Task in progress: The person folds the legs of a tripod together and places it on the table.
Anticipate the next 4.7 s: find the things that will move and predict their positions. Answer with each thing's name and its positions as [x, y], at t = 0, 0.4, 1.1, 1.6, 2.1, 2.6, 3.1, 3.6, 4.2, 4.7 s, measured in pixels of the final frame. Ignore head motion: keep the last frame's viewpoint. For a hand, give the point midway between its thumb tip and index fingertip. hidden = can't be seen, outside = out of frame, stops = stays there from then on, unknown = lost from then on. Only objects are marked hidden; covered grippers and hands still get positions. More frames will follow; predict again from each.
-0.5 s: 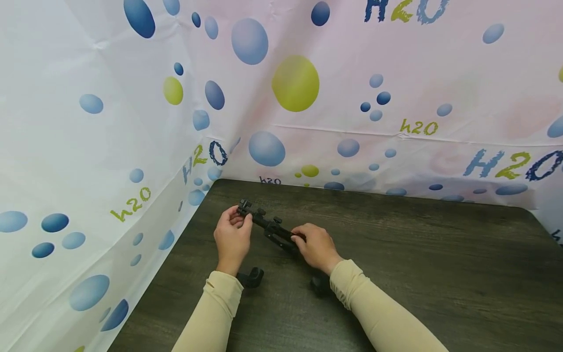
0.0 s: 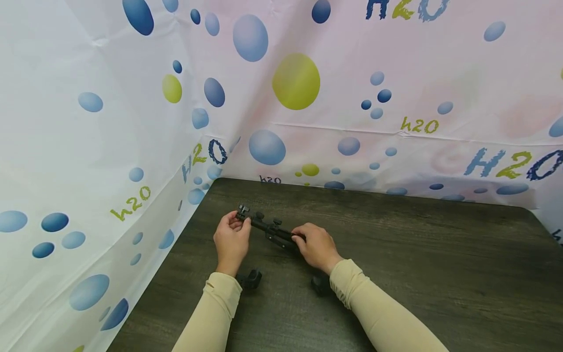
left hand: [242, 216] [241, 219] [239, 222] [239, 225] [239, 229] [240, 232] stops

